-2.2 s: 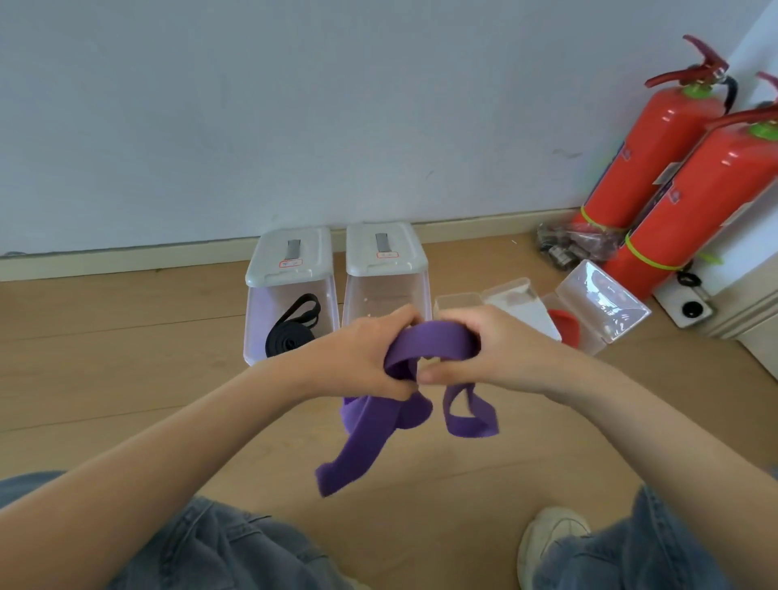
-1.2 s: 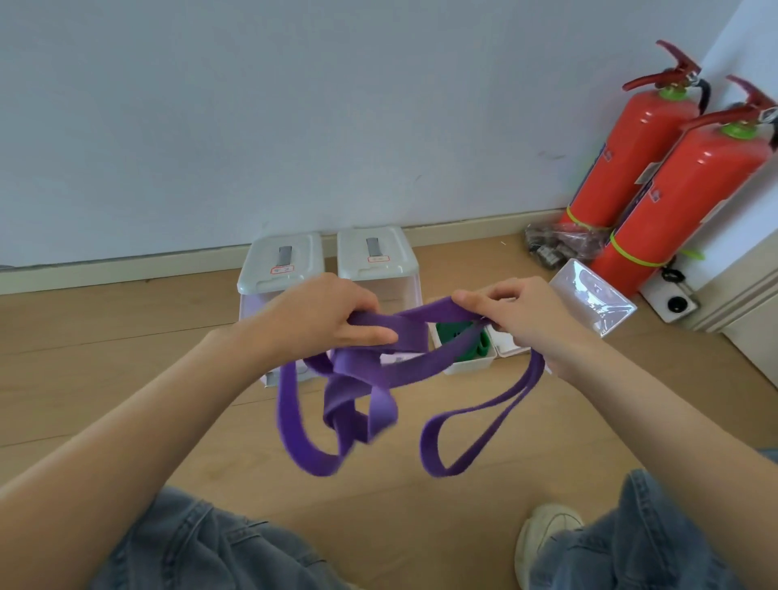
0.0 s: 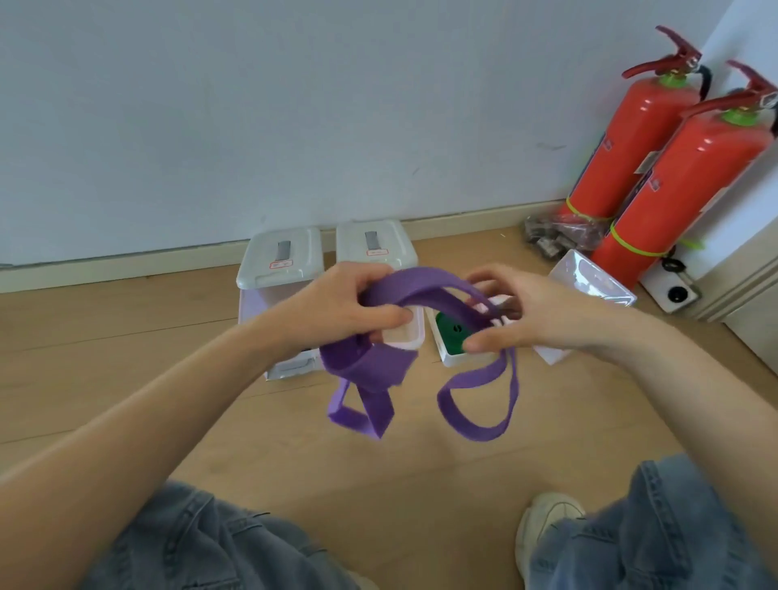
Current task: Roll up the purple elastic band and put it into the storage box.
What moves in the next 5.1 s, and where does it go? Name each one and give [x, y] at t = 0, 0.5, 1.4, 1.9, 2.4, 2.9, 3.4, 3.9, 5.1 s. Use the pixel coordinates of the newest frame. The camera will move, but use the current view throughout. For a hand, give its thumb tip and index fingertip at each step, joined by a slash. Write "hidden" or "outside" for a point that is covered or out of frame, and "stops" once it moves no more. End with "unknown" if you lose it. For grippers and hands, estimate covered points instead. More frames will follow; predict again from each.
purple elastic band: [407, 328] [444, 320] [470, 365] [428, 370] [404, 336] [403, 369] [413, 346] [403, 361] [437, 434]
left hand: [415, 315]/[412, 309] [334, 377]/[347, 353] [416, 379]/[445, 312] [378, 358]/[377, 349] [346, 289]/[357, 271] [334, 283]/[343, 264] [341, 320]/[358, 292] [361, 286]/[371, 296] [389, 388]/[377, 402]
right hand: [458, 354]/[448, 297] [488, 266]/[495, 260] [462, 289]/[459, 273] [458, 331]/[449, 305] [426, 341]/[427, 301] [432, 336]/[425, 316] [470, 266]/[492, 285] [476, 282]/[486, 299] [442, 280]/[436, 325]

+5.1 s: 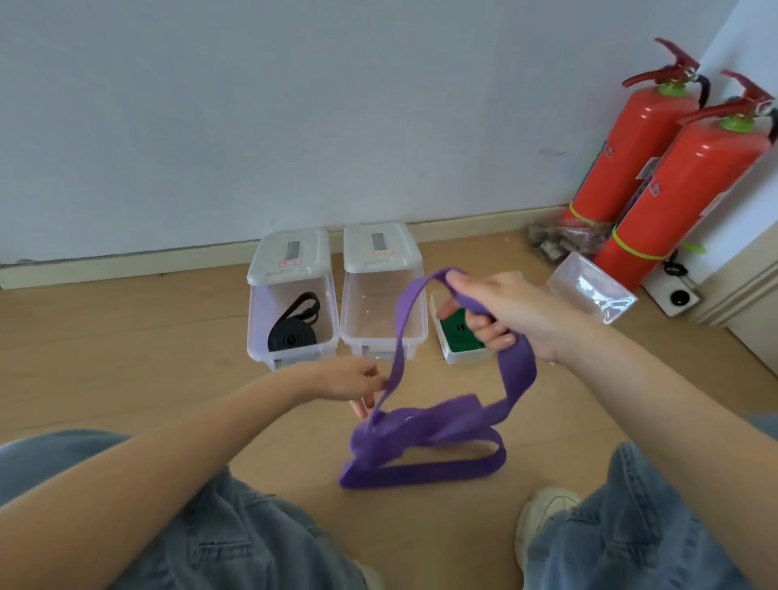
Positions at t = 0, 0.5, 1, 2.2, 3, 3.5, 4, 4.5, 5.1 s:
purple elastic band: [438, 420] [475, 451] [489, 462] [410, 373] [425, 387] [406, 382] [401, 396] [382, 329] [404, 335]
left hand: [393, 377]/[381, 392] [453, 442]/[447, 440] [500, 486]/[481, 465] [250, 396]/[290, 352] [371, 290]/[375, 294] [445, 377]/[426, 374] [421, 358]/[407, 350] [395, 311]/[386, 309] [404, 357]/[403, 361]
right hand: [444, 272]/[438, 315] [458, 365]/[467, 379] [488, 430]/[493, 429] [518, 264]/[523, 264] [461, 293]/[461, 271] [425, 255]/[420, 220] [424, 386]/[422, 342] [488, 224]/[502, 225] [445, 267]/[438, 262]

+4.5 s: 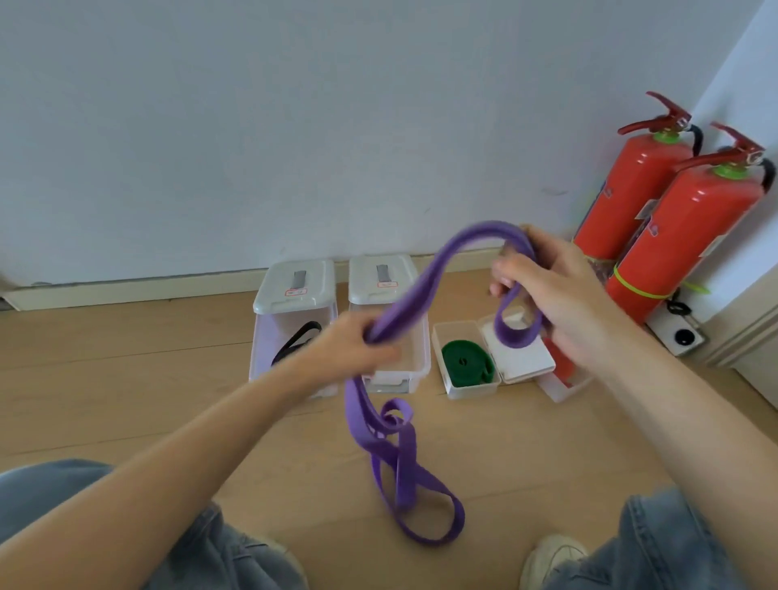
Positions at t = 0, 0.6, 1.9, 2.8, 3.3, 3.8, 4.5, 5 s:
purple elastic band: [383, 365] [404, 371] [404, 392] [417, 407] [415, 416] [423, 397] [448, 372] [470, 370]
left hand: [396, 346]/[388, 344] [404, 392]/[403, 396] [420, 365]/[417, 357] [399, 355]/[386, 358] [405, 369]/[401, 367] [389, 358]/[396, 363] [353, 338]/[372, 339] [333, 302]/[343, 307]
right hand: [487, 267]/[500, 269] [444, 308]/[438, 305] [409, 402]/[407, 367] [444, 368]/[438, 332] [426, 375]/[443, 363] [417, 401]/[414, 326] [463, 309]/[456, 291] [474, 311]/[468, 315]

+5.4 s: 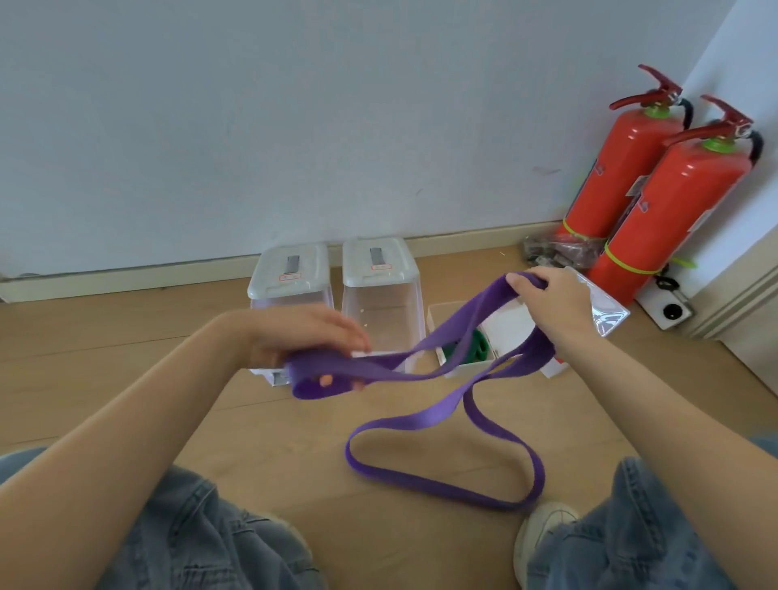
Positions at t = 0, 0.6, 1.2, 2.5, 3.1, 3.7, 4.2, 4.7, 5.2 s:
purple elastic band: [456, 365] [461, 344] [444, 370] [463, 365] [455, 370] [464, 380] [437, 375] [449, 370] [449, 377]
left hand: [364, 349]/[365, 361] [322, 296]/[332, 272] [363, 359]/[352, 343] [389, 346]/[388, 347] [384, 332]/[374, 339] [396, 341]/[381, 336] [422, 314]/[411, 316] [404, 269]/[396, 283] [435, 318]/[413, 312]
right hand: [511, 272]/[508, 284] [502, 269]/[501, 286] [453, 303]/[448, 307] [428, 282]/[422, 256] [462, 284]/[455, 286] [456, 312]/[446, 290] [414, 321]/[431, 241] [427, 309]/[406, 289] [422, 302]/[434, 292]

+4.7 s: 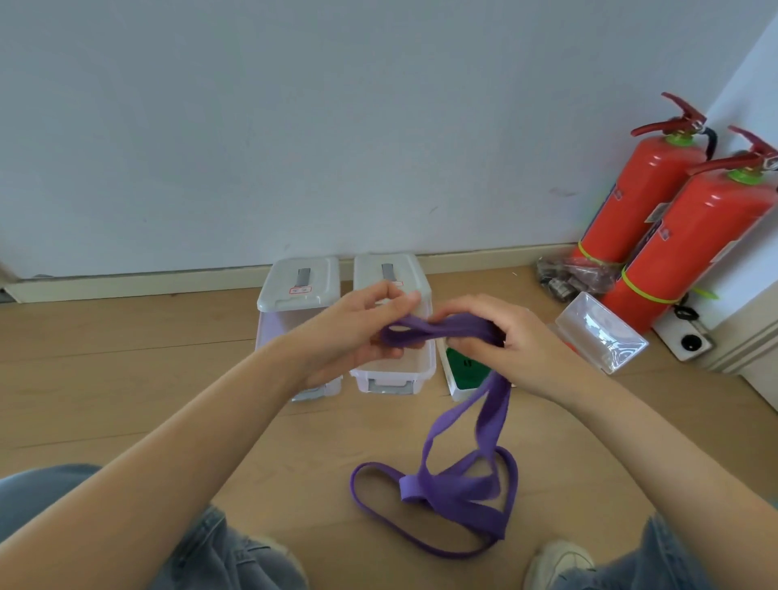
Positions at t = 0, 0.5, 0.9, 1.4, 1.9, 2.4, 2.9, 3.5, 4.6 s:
purple elastic band: [468, 408] [468, 415] [457, 416] [467, 431] [451, 409] [449, 400] [441, 392] [447, 367] [453, 361]
left hand: [425, 299]/[415, 312] [455, 352]/[431, 343] [420, 309]/[433, 310] [425, 402]/[441, 380] [433, 315]/[440, 303] [439, 344]/[447, 319] [441, 355]/[450, 309] [433, 293]/[428, 280] [427, 355]/[435, 316]
right hand: [445, 340]/[426, 319] [442, 333]/[453, 322] [425, 356]/[429, 306] [429, 372]/[421, 352] [430, 336]/[447, 310] [444, 337]/[426, 298] [440, 351]/[443, 321] [445, 300]/[460, 284] [441, 356]/[421, 323]

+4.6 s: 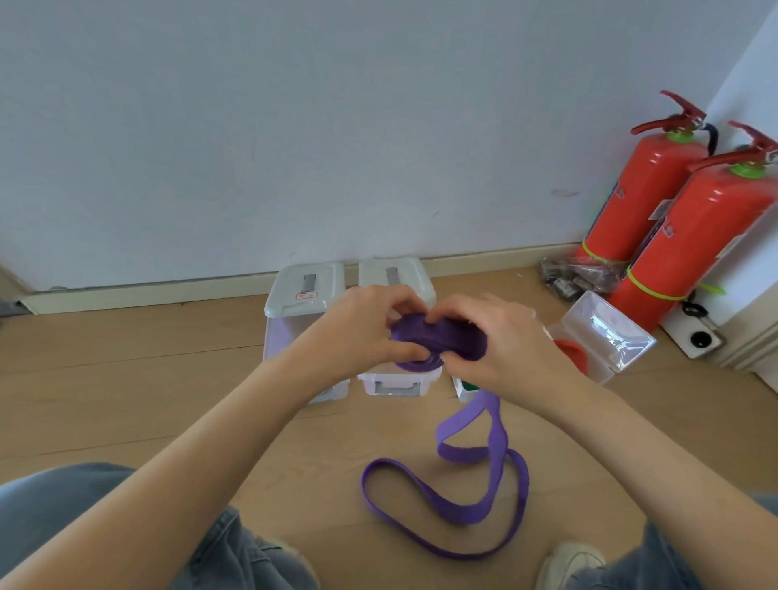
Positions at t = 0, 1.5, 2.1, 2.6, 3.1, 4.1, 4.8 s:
purple elastic band: [456, 359] [443, 345] [435, 300] [430, 350] [433, 336] [439, 303] [432, 318]
left hand: [431, 353]/[437, 315] [425, 339]/[429, 297] [420, 289]/[430, 270] [424, 345]/[431, 312] [413, 344]/[427, 302] [423, 304]/[427, 277] [426, 318]/[431, 290]
right hand: [444, 354]/[423, 322] [444, 326]/[442, 290] [438, 300]/[461, 271] [430, 333]/[421, 289] [449, 342]/[445, 300] [468, 313]/[468, 268] [456, 327]/[466, 280]

